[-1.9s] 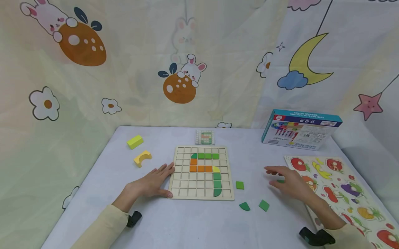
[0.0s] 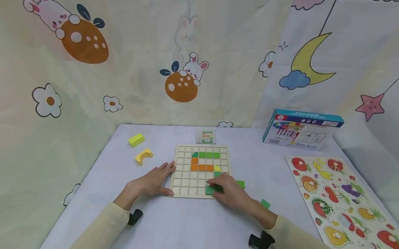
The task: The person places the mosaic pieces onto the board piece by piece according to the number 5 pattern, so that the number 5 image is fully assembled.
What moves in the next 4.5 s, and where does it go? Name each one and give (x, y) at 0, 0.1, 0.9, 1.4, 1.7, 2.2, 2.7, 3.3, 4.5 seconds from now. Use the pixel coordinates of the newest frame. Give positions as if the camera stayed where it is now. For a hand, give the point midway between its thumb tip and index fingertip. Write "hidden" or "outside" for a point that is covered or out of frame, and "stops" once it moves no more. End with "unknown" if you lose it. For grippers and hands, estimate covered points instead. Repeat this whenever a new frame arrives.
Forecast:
green square tile: (266, 204) (266, 204) hidden hidden (265, 203) (227, 188) (201, 190) stops
green quarter-circle tile: (246, 206) (246, 206) (246, 206) (246, 206) (246, 206) (246, 206) hidden hidden (227, 194)
right hand: (210, 191) (211, 191) (226, 180) (258, 197) (261, 201) (226, 187) (199, 191) (206, 189) (226, 194)

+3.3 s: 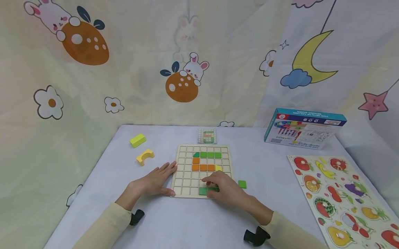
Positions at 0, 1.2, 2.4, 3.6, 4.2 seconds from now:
green quarter-circle tile: hidden (228, 194) (194, 190) stops
light green square tile: (242, 184) (242, 184) (242, 184) (226, 178) (194, 182)
right hand: (207, 189) (228, 194) (195, 190) (227, 177) (194, 182)

